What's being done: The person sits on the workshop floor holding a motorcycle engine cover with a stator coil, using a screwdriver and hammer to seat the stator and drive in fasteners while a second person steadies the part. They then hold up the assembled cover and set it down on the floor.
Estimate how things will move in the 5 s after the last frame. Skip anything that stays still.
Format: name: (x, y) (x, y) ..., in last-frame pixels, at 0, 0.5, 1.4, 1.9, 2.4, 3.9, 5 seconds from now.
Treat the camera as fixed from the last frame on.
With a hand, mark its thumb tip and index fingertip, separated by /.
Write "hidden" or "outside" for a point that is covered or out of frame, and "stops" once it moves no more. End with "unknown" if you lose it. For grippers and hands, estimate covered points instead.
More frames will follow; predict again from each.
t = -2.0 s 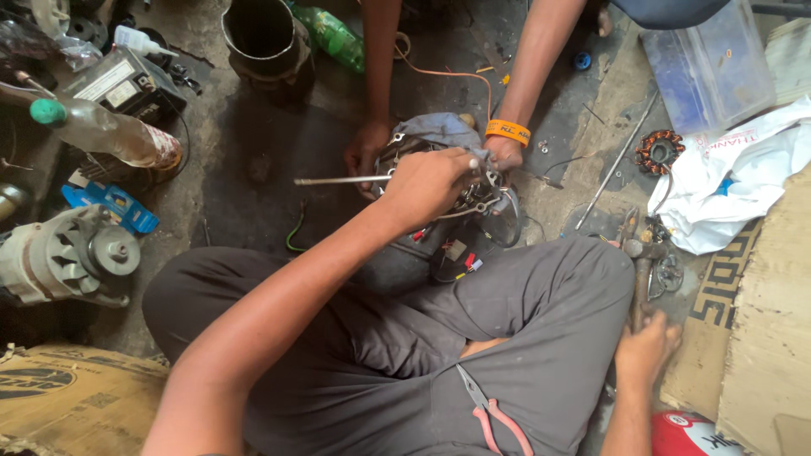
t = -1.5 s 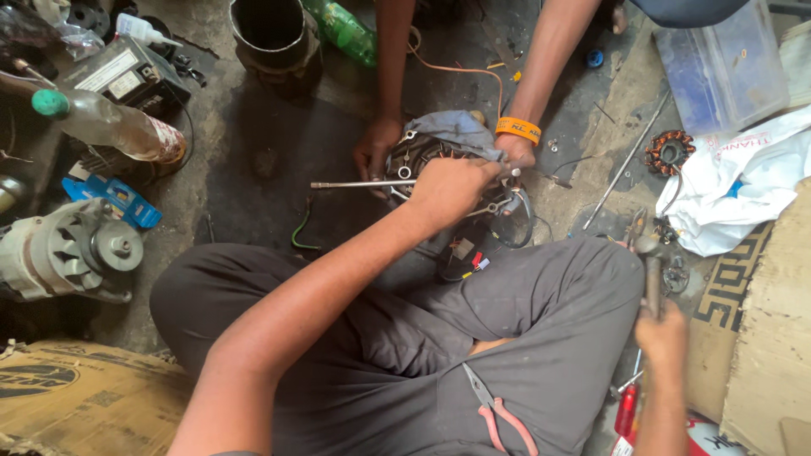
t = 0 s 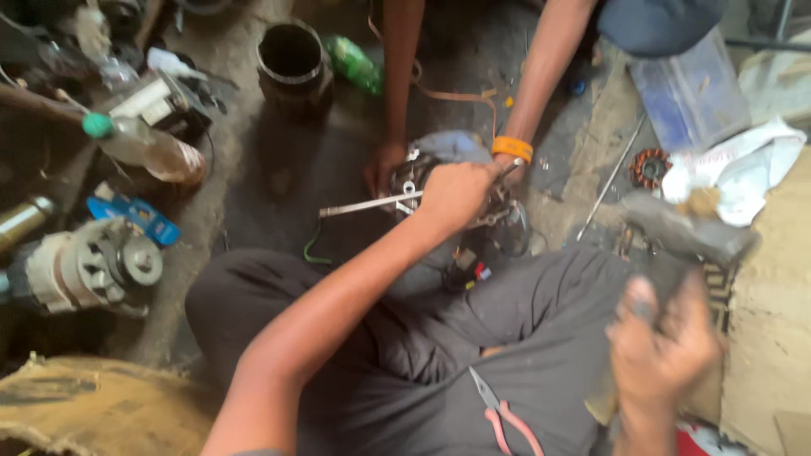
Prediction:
wooden-handled hammer: (663, 279) (654, 319) (568, 223) (579, 217) (698, 320) hidden hidden
steel T-handle socket wrench: (390, 200) (391, 215) (403, 212) (403, 212) (367, 215) hidden hidden
left hand: (487, 185)/(497, 172) (489, 194)/(494, 186) (488, 195)/(497, 187) (489, 193)/(500, 186) (494, 185)/(493, 174) (422, 268)/(418, 264) (469, 197)/(472, 180)
right hand: (636, 286)/(663, 260) (645, 307)/(650, 292) (552, 237)/(577, 203) (560, 222)/(580, 195) (678, 330)/(682, 329) (604, 330)/(631, 326) (630, 330)/(639, 330)

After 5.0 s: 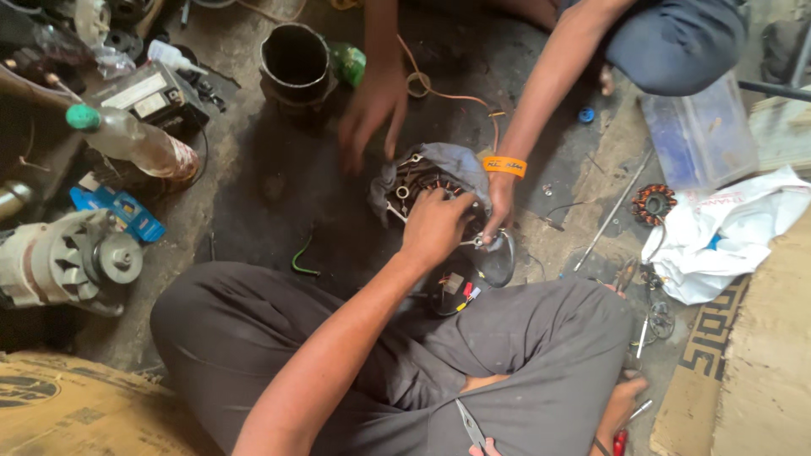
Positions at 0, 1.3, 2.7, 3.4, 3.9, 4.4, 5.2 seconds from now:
wooden-handled hammer: hidden hidden hidden (679, 411) (632, 373) (515, 237) (504, 235)
left hand: (469, 217)/(473, 200) (466, 197)/(471, 186) (455, 191)/(459, 182) (455, 189)/(457, 181) (460, 196)/(462, 185) (459, 202)/(461, 195) (460, 203)/(459, 196)
right hand: (622, 365)/(632, 365) (605, 365)/(630, 371) (613, 366)/(637, 365) (675, 381)/(706, 387) (642, 341)/(638, 327) (493, 211)/(503, 205) (488, 208)/(498, 208)

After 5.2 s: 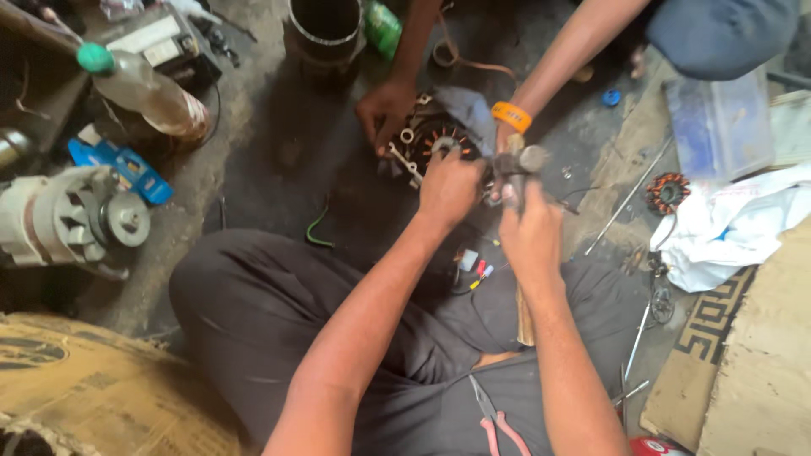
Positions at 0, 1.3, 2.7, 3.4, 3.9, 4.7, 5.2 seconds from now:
wooden-handled hammer: (521, 215) (632, 264) stops
dark T-handle wrench: hidden (592, 399) (593, 142) (572, 145) (561, 142) (559, 133) (688, 189)
left hand: (478, 180)/(478, 173) (462, 171)/(463, 165) (476, 169)/(477, 164) (474, 173)/(477, 166) (474, 173)/(479, 168) (477, 162)/(476, 156) (500, 153)/(496, 146)
right hand: (515, 187)/(524, 187) (617, 385)/(619, 401) (579, 148)/(634, 100) (614, 104)/(654, 120) (605, 77)/(637, 99) (535, 55)/(601, 60) (750, 72)/(784, 122)

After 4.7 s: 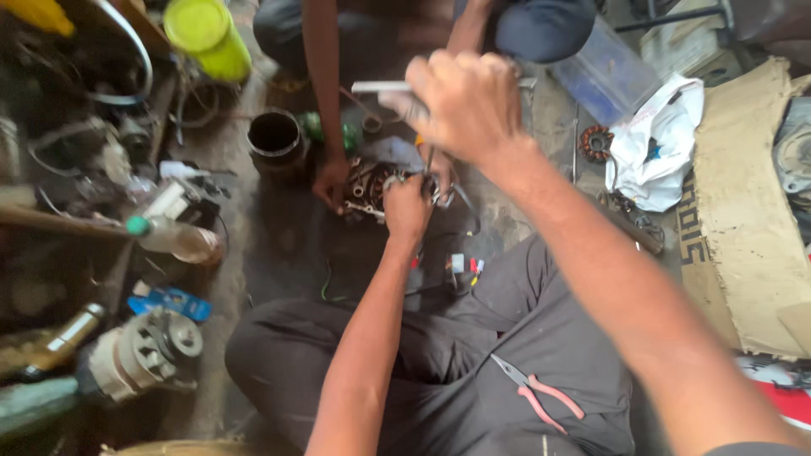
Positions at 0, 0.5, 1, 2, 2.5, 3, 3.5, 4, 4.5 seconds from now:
dark T-handle wrench: (430, 137) (488, 134) (621, 286) hidden hidden hidden (629, 309) stops
engine cover with stator coil: (390, 187) (390, 187) (390, 187) (396, 187) (494, 249) (474, 291) (460, 324) (494, 349) (530, 374)
left hand: (427, 186)/(425, 182) (431, 170)/(427, 167) (516, 210)/(516, 195) (394, 200)/(368, 193) (464, 231)/(459, 202) (450, 275)/(468, 229) (425, 341)/(466, 283) (447, 346)/(489, 288) (523, 349)/(547, 316)
right hand: (391, 101)/(433, 85) (490, 58)/(533, 71) (678, 308)/(657, 320) (455, 200)/(451, 191) (576, 231)/(566, 223) (573, 245)/(566, 224) (654, 306)/(665, 307) (597, 230)/(602, 226) (608, 225)/(612, 225)

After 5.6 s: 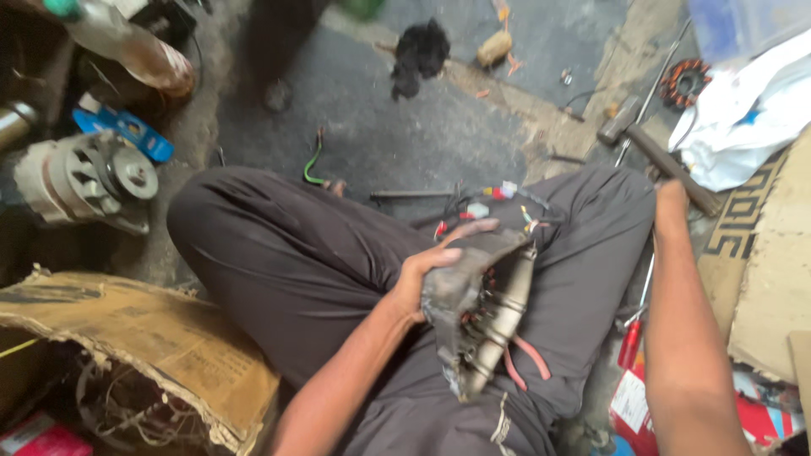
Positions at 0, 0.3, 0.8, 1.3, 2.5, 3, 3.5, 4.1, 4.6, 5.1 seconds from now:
engine cover with stator coil: (479, 308) (460, 289) (491, 330) (471, 327) (477, 343) (479, 342) (486, 343) (483, 343) (470, 330) (459, 326)
pink-handled combination pliers: hidden (671, 234) (699, 341) (558, 330) (543, 329) (578, 347) (567, 361) (616, 387) (690, 318) (629, 309)
left hand: (465, 261)/(498, 230) (438, 249)/(483, 222) (462, 277)/(528, 258) (500, 240)/(517, 262) (501, 246)/(513, 272) (526, 263)/(519, 281) (533, 264)/(538, 281) (520, 259)/(522, 265) (510, 261)/(514, 263) (491, 273)/(473, 233)
right hand: (647, 182)/(652, 182) (683, 211)/(691, 200) (740, 339)/(710, 329) (562, 373)/(556, 341) (552, 381)/(556, 356) (585, 382)/(567, 352) (576, 409)/(564, 367) (583, 401)/(565, 391) (676, 339)/(670, 341) (607, 331)/(627, 322)

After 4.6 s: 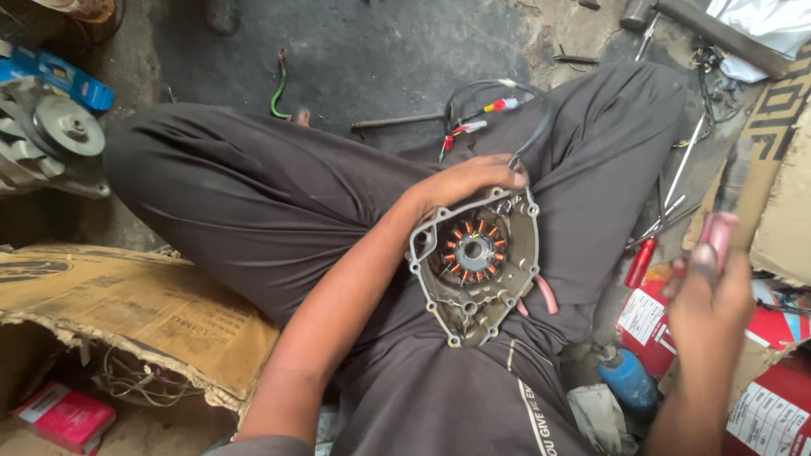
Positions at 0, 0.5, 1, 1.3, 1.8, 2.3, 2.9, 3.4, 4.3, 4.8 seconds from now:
engine cover with stator coil: (474, 262) (462, 259) (466, 257) (467, 258) (459, 261) (463, 259) (467, 254) (469, 253) (461, 231) (475, 223)
pink-handled combination pliers: (718, 228) (642, 224) (636, 236) (636, 236) (636, 236) (636, 236) (636, 236) (636, 236) (636, 236) hidden
left hand: (514, 184)/(519, 186) (494, 200)/(472, 156) (493, 199)/(471, 187) (496, 197)/(477, 183) (491, 202)/(467, 186) (490, 201)/(482, 179) (458, 219)/(486, 160) (463, 226)/(487, 150) (436, 182)/(448, 148) (453, 172)/(472, 133)
right hand: (698, 252)/(689, 254) (616, 249)/(637, 238) (625, 235)/(643, 233) (584, 180)/(590, 160) (480, 177)/(470, 171) (506, 182)/(497, 171) (504, 198)/(507, 170) (521, 199)/(533, 157) (658, 207)/(665, 199) outside

